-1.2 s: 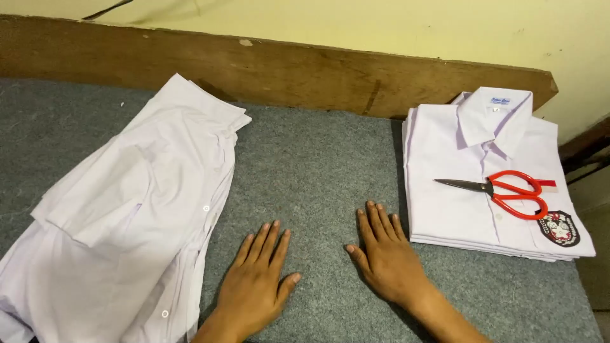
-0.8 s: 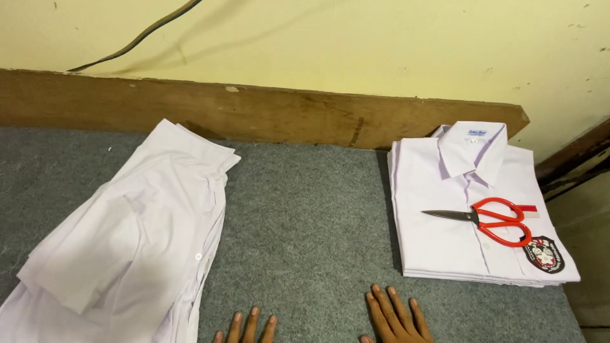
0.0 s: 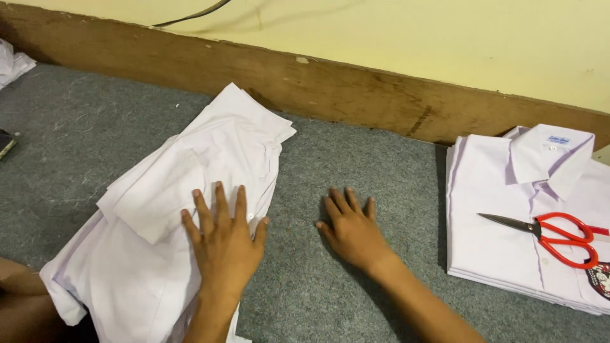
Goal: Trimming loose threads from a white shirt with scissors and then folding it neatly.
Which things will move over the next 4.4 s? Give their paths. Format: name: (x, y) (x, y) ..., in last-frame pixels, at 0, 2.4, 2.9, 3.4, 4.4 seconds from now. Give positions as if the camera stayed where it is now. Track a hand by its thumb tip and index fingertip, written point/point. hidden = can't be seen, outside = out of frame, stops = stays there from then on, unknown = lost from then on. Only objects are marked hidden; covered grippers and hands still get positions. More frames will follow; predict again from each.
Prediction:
white collared shirt: (176, 214) outside (379, 319) outside (370, 253)
left hand: (267, 223)/(242, 191) (404, 330)/(418, 330) (329, 273)/(330, 251) unknown

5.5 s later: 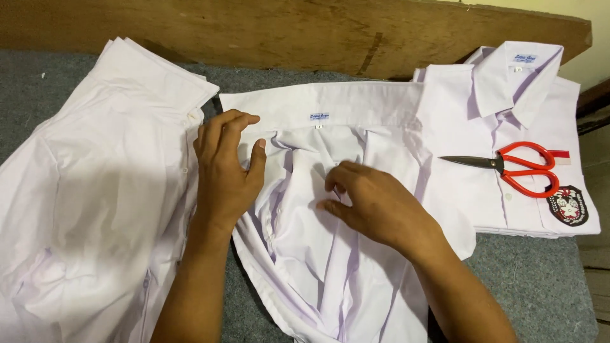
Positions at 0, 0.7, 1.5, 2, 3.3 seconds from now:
white collared shirt: (329, 229) (329, 221) (326, 217) (331, 216) (335, 223)
left hand: (258, 142)/(256, 120) (227, 135)/(222, 116) (222, 135)/(215, 113) (219, 137)/(205, 112) (253, 227)/(242, 180)
right hand: (328, 202)/(331, 185) (345, 186)/(357, 195) (395, 190)/(396, 192) unknown

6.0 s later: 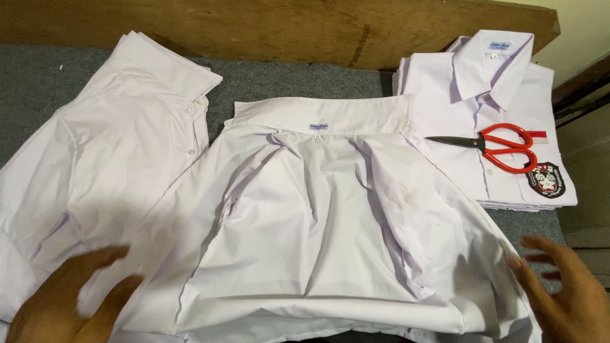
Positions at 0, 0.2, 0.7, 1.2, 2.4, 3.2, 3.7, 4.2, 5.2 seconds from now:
red-handled scissors: (485, 145) (485, 145) (485, 145) (481, 142) (494, 135) (326, 147) stops
left hand: (130, 279)/(120, 252) (197, 181)/(184, 151) (228, 107)/(227, 96) (271, 131)/(274, 123) (267, 135)/(270, 133) (265, 128)/(266, 128) (268, 125)/(265, 127) (270, 121)/(267, 124) (265, 117)/(266, 119)
right hand: (513, 261)/(523, 240) (454, 189)/(457, 176) (415, 133)/(413, 126) (489, 143)/(489, 131) (472, 166)/(476, 113) (335, 161)/(325, 138) (331, 161)/(326, 143) (330, 160)/(324, 144) (334, 164)/(327, 146)

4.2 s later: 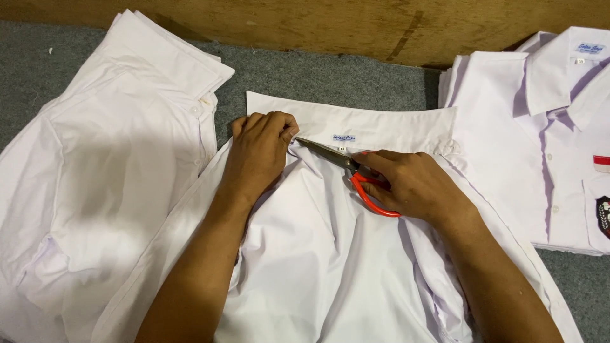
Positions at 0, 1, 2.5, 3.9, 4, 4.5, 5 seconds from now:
white collared shirt: (343, 250) (345, 248) (343, 248) (323, 254) (323, 254) (325, 249) (336, 240)
red-handled scissors: (356, 169) (358, 167) (352, 167) (363, 162) (360, 161) (364, 159) (414, 136)
right hand: (363, 182)/(357, 161) (368, 188)/(360, 164) (360, 180)/(358, 163) (368, 174)/(363, 147) (367, 174)/(360, 149) (369, 172)/(362, 149) (417, 154)/(409, 125)

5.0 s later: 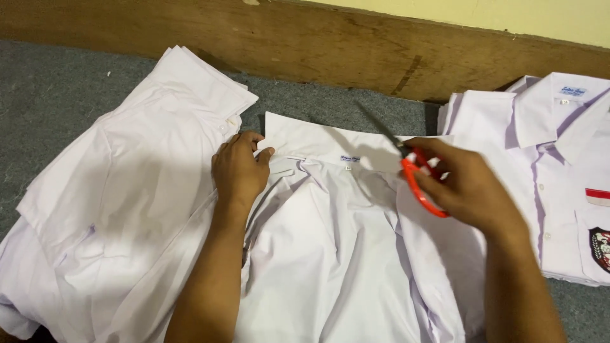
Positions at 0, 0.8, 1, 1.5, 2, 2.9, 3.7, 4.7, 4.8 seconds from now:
white collared shirt: (338, 252) (352, 258) (353, 260) (349, 258) (341, 257) (350, 257) (351, 251) stops
red-handled scissors: (406, 154) (577, 200) stops
left hand: (269, 151)/(261, 141) (263, 149)/(259, 145) (264, 146)/(260, 142) (277, 145)/(272, 141) (298, 161)/(296, 155) (253, 148)/(271, 150) (252, 142)/(263, 123) (249, 163)/(271, 150) (245, 155)/(267, 157)
right hand: (411, 172)/(405, 147) (576, 212)/(586, 182) (462, 186)/(469, 175) (428, 167)/(436, 176) (404, 167)/(406, 171) (469, 179)/(460, 181) (458, 172)/(463, 150) (461, 178)/(453, 169) (468, 170)/(458, 177)

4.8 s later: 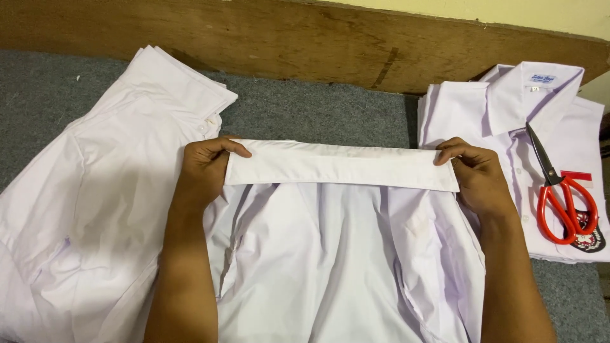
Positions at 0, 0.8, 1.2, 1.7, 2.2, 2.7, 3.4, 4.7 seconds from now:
white collared shirt: (343, 248) (344, 249) (338, 250) (327, 251) (328, 251) (326, 250) (328, 248) (340, 241)
left hand: (226, 155)/(249, 156) (261, 157)/(270, 140) (344, 216)/(340, 182) (287, 178)/(268, 154) (325, 198)/(315, 163) (319, 192)/(303, 160) (305, 183)/(282, 150) (248, 133)/(239, 148)
right hand: (448, 159)/(439, 165) (418, 168)/(425, 162) (434, 172)/(437, 154) (345, 204)/(362, 171) (344, 205)/(362, 170) (345, 205)/(362, 172) (344, 205)/(362, 171) (428, 187)/(420, 163)

